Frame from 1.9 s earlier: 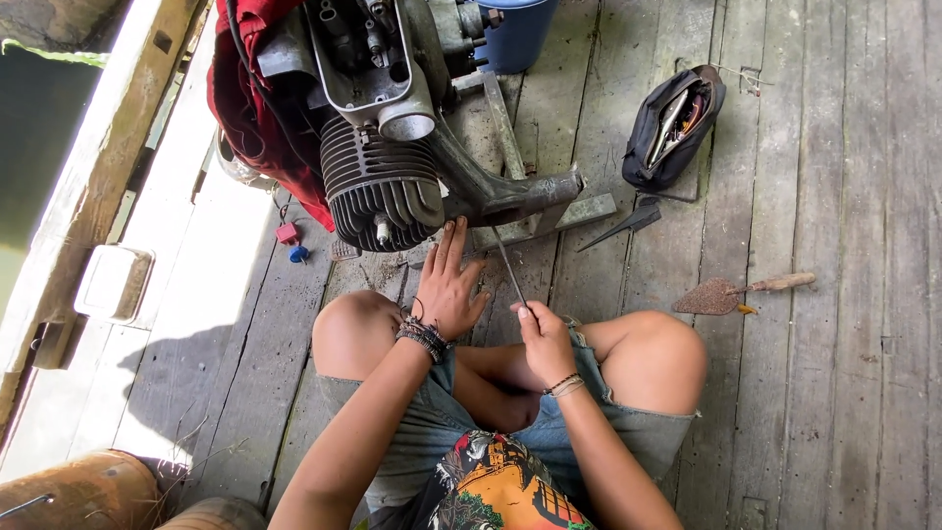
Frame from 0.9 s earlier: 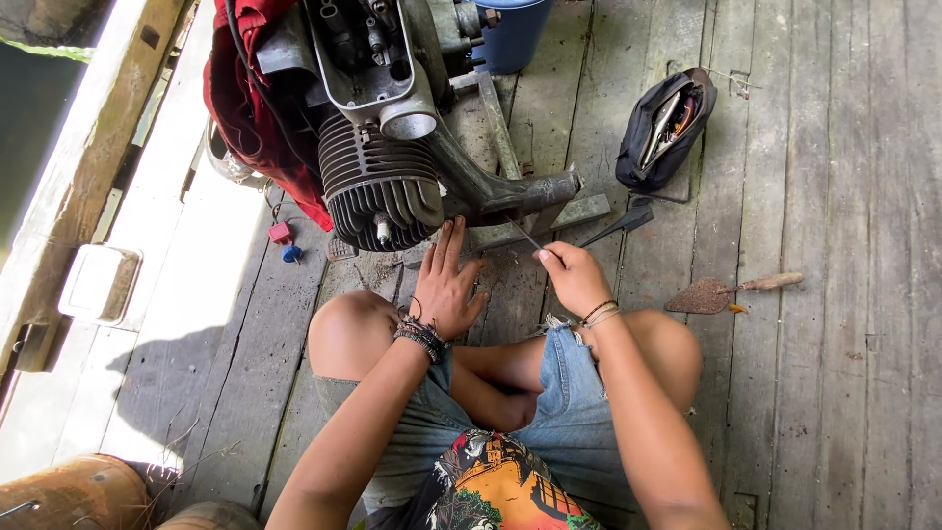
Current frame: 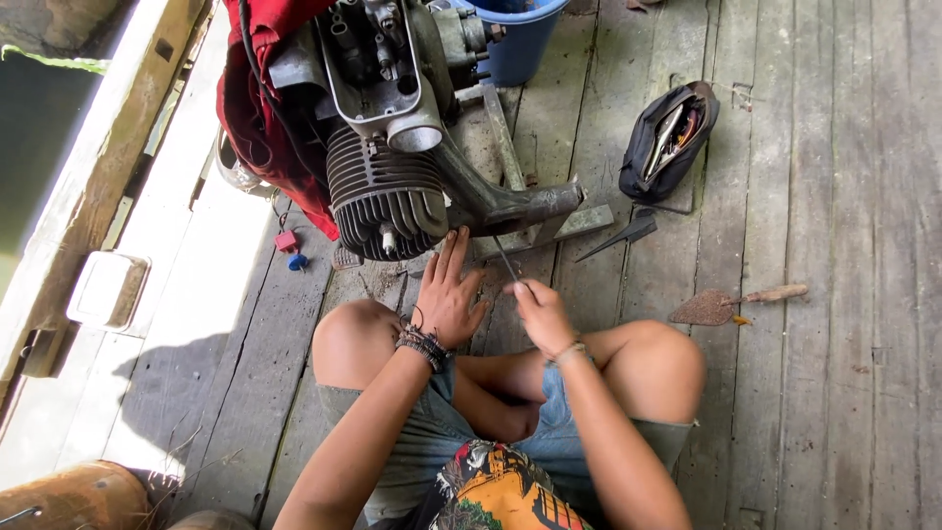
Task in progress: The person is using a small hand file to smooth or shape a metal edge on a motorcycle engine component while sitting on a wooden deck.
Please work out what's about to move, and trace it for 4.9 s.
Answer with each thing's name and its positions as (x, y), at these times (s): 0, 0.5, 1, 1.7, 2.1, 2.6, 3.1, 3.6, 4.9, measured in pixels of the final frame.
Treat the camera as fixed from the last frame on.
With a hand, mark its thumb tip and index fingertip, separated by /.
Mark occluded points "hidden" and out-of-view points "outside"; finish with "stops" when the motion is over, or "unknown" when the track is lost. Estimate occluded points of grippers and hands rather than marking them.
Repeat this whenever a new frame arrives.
small metal hand file: (508, 264) (502, 254) (526, 257) (526, 254) (500, 253) (504, 250) (515, 251) (503, 246) (504, 251)
right hand: (519, 286)/(506, 290) (506, 267)/(497, 274) (548, 273)/(534, 282) (551, 270)/(536, 277) (510, 268)/(497, 268) (516, 263)/(507, 262) (534, 265)/(521, 271) (509, 256)/(500, 264) (511, 267)/(500, 273)

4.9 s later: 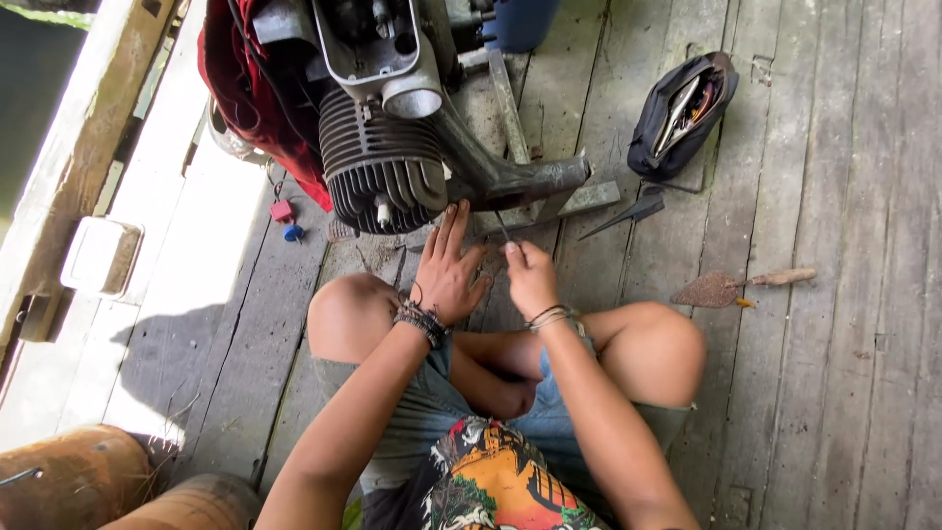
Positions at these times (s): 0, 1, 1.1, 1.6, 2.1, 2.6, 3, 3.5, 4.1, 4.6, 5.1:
small metal hand file: (505, 231) (528, 249) (524, 238) (531, 242) (534, 223) (519, 225) (504, 225) (510, 233) (507, 241) stops
right hand: (511, 248)/(500, 253) (554, 269)/(539, 278) (544, 254)/(534, 268) (555, 262)/(541, 271) (550, 234)/(541, 245) (529, 237)/(520, 247) (510, 238)/(503, 251) (514, 251)/(512, 266) (512, 268)/(500, 281) (510, 269)/(500, 290) (515, 272)/(502, 295)

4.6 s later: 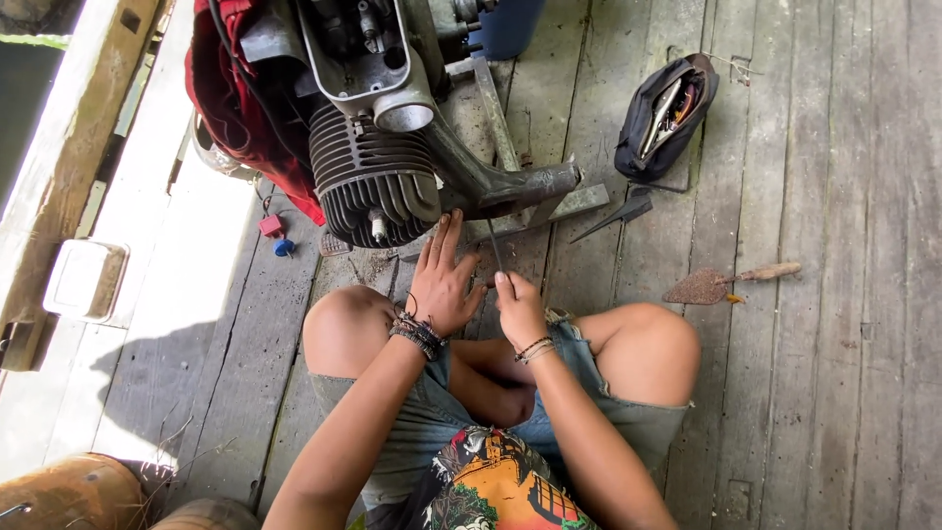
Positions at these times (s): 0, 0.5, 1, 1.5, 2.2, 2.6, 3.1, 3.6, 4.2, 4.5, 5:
small metal hand file: (495, 249) (499, 251) (491, 241) (498, 249) (494, 252) (495, 245) (494, 238) (518, 241) (520, 249) (511, 256) (494, 231)
right hand: (501, 274)/(492, 295) (506, 277)/(494, 300) (498, 256)/(488, 275) (509, 271)/(497, 285) (500, 279)/(488, 294) (502, 269)/(493, 288) (503, 256)/(491, 266) (533, 258)/(535, 279) (535, 276)/(531, 294) (525, 285)/(517, 303) (502, 246)/(497, 267)

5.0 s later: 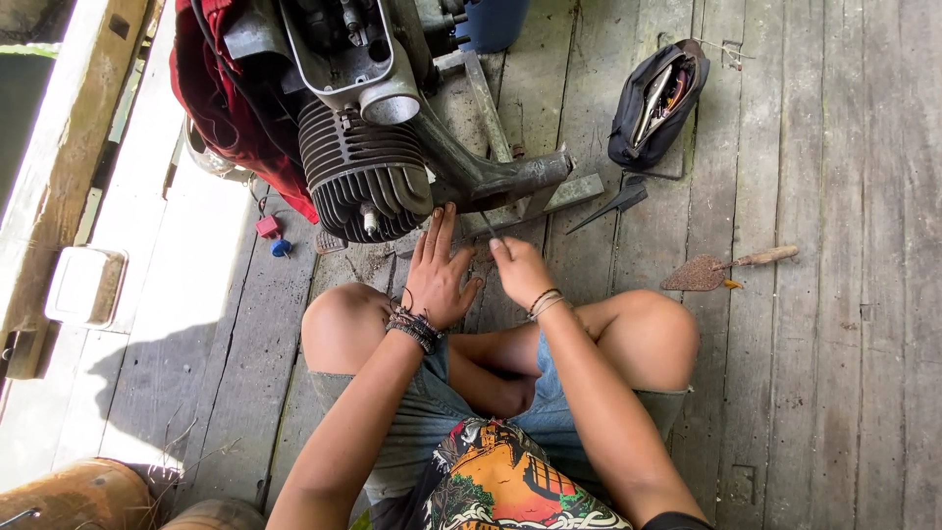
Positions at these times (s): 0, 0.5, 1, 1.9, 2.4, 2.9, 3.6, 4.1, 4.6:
small metal hand file: (489, 227) (491, 226) (499, 231) (488, 243) (504, 250) (514, 252) (498, 241) (505, 243) (506, 245)
right hand: (497, 241)/(492, 262) (499, 240)/(497, 261) (513, 242)/(503, 267) (498, 268)/(483, 280) (520, 279)/(509, 298) (546, 284)/(553, 306) (510, 260)/(518, 284) (520, 267)/(531, 288) (525, 272)/(533, 293)

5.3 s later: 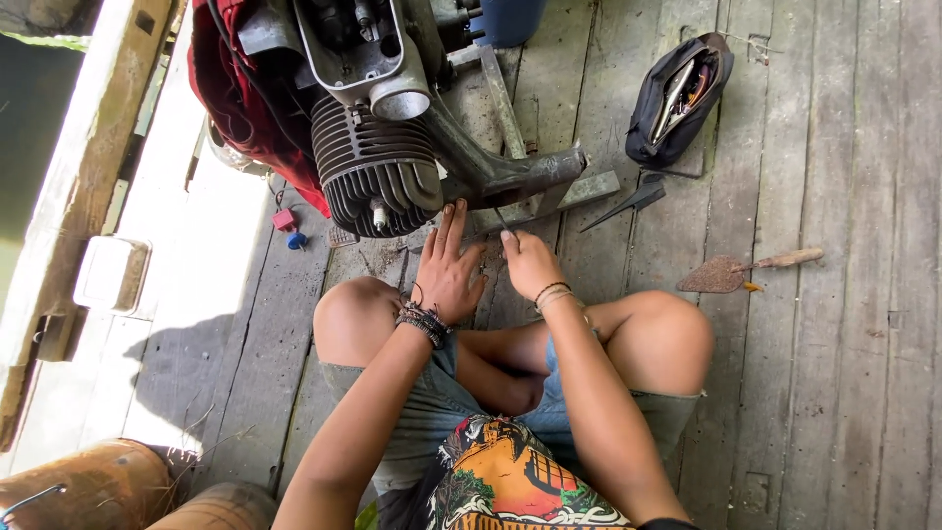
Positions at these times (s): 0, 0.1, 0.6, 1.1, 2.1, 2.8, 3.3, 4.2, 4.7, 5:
small metal hand file: (500, 221) (506, 229) (503, 224) (508, 226) (504, 225) (511, 220) (500, 223) (509, 221) (512, 236) (504, 230)
right hand: (510, 230)/(508, 260) (515, 242)/(515, 270) (510, 237)/(510, 263) (520, 240)/(517, 266) (512, 238)/(504, 262) (517, 232)/(519, 254) (508, 240)/(503, 259) (520, 234)/(517, 257) (529, 261)/(521, 285) (510, 246)/(500, 268)

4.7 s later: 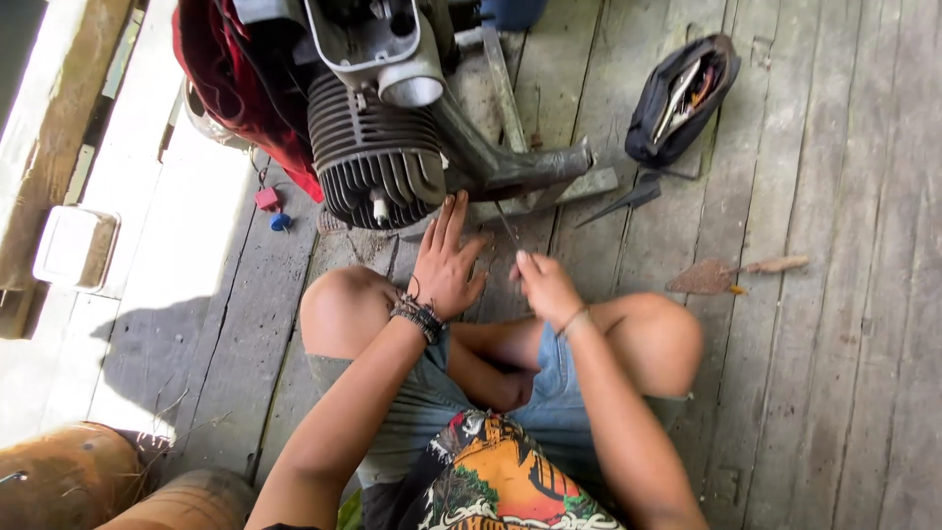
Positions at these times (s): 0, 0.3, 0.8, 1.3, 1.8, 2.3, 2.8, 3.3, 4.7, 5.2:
right hand: (524, 255)/(515, 279) (506, 240)/(494, 261) (510, 246)/(492, 271) (511, 237)/(501, 262) (505, 247)/(490, 269) (507, 232)/(495, 257) (509, 270)/(492, 292) (500, 280)/(483, 297) (509, 257)/(490, 277) (519, 274)/(499, 294)

